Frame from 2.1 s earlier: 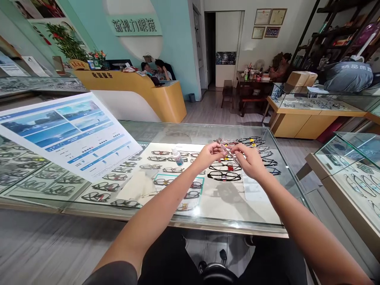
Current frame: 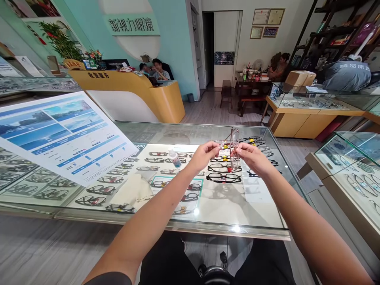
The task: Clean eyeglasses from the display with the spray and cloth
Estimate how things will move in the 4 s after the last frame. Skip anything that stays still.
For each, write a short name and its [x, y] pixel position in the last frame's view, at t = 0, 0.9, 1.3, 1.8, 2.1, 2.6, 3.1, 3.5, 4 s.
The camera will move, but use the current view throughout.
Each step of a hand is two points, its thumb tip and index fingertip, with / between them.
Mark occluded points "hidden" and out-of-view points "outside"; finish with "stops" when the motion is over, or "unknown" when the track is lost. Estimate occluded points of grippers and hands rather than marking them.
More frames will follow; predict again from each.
clear-framed round eyeglasses: [233, 148] [234, 147] [230, 145] [246, 135] [256, 135] [256, 139] [254, 142] [243, 152] [242, 152]
small spray bottle: [175, 159] [175, 159] [175, 159] [175, 159] [177, 156] [181, 151] [216, 148] [222, 160] [224, 163]
left hand: [223, 148]/[220, 151] [232, 155]/[230, 158] [229, 152]/[224, 156] [226, 150]/[225, 153] [182, 138]/[175, 129] [183, 156]/[181, 152] [232, 149]/[223, 151] [242, 167]/[229, 162] [241, 167]/[229, 163]
right hand: [235, 150]/[237, 154] [241, 146]/[241, 151] [238, 147]/[239, 151] [249, 140]/[249, 141] [254, 138]/[258, 140] [259, 138]/[260, 141] [258, 139]/[259, 143] [248, 147]/[247, 152] [246, 147]/[245, 154]

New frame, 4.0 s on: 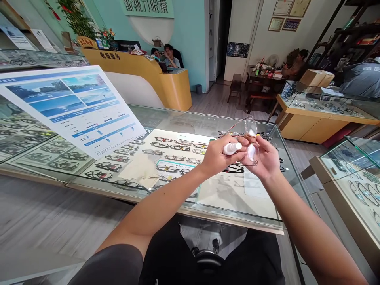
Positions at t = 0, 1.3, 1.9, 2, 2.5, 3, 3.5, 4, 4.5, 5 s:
clear-framed round eyeglasses: [251, 140] [252, 139] [251, 138] [251, 137] [251, 134] [235, 138] [241, 135] [246, 134] [247, 132] [246, 135]
small spray bottle: [231, 149] [225, 142] [221, 135] [220, 134] [213, 134] [219, 137] [221, 138] [225, 140] [203, 132] [188, 127]
left hand: [248, 154]/[235, 151] [238, 148]/[238, 146] [234, 143]/[231, 143] [234, 140]/[229, 141] [200, 107]/[213, 139] [222, 123]/[220, 145] [226, 127]/[221, 149] [227, 130]/[224, 148] unknown
right hand: [255, 135]/[253, 143] [256, 136]/[249, 139] [255, 134]/[253, 141] [254, 135]/[253, 142] [253, 134]/[254, 139] [236, 145]/[235, 147] [243, 139]/[242, 142] [247, 136]/[246, 139] [249, 136]/[249, 138] [246, 139]/[248, 142]

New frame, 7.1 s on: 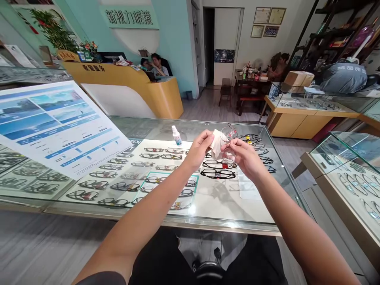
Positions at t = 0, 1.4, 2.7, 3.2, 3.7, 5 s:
clear-framed round eyeglasses: [229, 141] [219, 146] [218, 148] [216, 148] [218, 149] [232, 137]
cream cleaning cloth: [218, 143] [217, 143] [220, 145] [221, 146] [220, 146] [227, 162]
left hand: [216, 135]/[211, 143] [224, 146]/[221, 147] [220, 147]/[222, 150] [217, 138]/[218, 151] [222, 151]/[221, 148] [227, 149]/[227, 166]
right hand: [230, 143]/[232, 148] [223, 151]/[222, 156] [223, 151]/[221, 157] [218, 156]/[213, 158] [220, 154]/[218, 158] [236, 142]/[235, 148]

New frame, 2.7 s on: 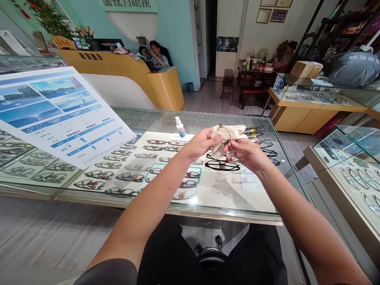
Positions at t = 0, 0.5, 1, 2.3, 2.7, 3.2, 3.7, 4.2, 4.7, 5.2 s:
clear-framed round eyeglasses: [224, 139] [222, 139] [224, 140] [239, 127] [243, 126] [235, 128] stops
cream cleaning cloth: [226, 135] [228, 137] [227, 137] [234, 153] [235, 152] [233, 155] [235, 148] [228, 151] [235, 152] [231, 154]
left hand: [228, 137]/[228, 141] [224, 128]/[224, 142] [229, 142]/[227, 139] [235, 139]/[233, 157] [237, 145]/[234, 159] [236, 140]/[232, 153] [242, 153]/[237, 146] [238, 139]/[235, 141] [235, 139]/[237, 144] [236, 139]/[234, 141]
right hand: [230, 142]/[227, 148] [225, 147]/[219, 149] [227, 144]/[224, 149] [244, 132]/[243, 139] [247, 130]/[245, 136] [237, 136]/[234, 138] [240, 133]/[234, 136] [237, 134]/[230, 135] [239, 133]/[232, 135] [235, 134]/[229, 137]

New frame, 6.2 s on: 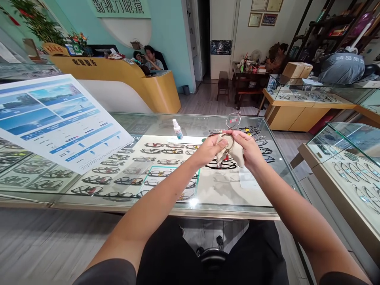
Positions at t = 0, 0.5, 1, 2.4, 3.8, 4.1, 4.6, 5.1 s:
clear-framed round eyeglasses: [231, 129] [234, 127] [236, 125] [249, 99] [251, 65] [251, 68] [252, 71] [251, 74]
cream cleaning cloth: [230, 150] [229, 148] [191, 142] hidden [194, 142] stops
left hand: [230, 140]/[230, 144] [224, 130]/[227, 141] [200, 126]/[195, 135] [242, 116]/[217, 83] [225, 72]/[220, 62] [214, 64]/[217, 84] [215, 66]/[212, 90] [214, 71]/[212, 89]
right hand: [231, 132]/[225, 133] [233, 131]/[228, 131] [241, 126]/[238, 132] [268, 115]/[256, 99] [265, 84]/[275, 60] [268, 85]/[275, 61] [268, 88]/[275, 61] [267, 89]/[276, 62]

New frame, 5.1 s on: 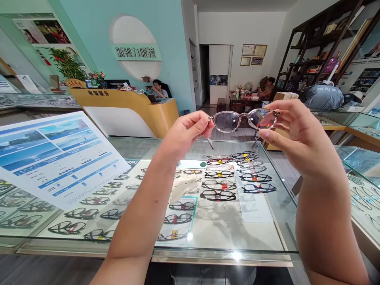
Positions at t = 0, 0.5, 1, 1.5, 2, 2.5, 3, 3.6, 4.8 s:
clear-framed round eyeglasses: [243, 120] [237, 111] [235, 112] [233, 115] [232, 113] stops
left hand: [211, 119]/[210, 129] [229, 127]/[207, 103] [226, 121]/[206, 109] [229, 125]/[206, 112] [226, 123]/[205, 111] [221, 118]/[205, 109] [222, 121]/[204, 109] stops
right hand: [259, 134]/[264, 112] [249, 127]/[259, 104] [248, 124]/[258, 104] [246, 126]/[252, 110] [247, 125]/[254, 108] stops

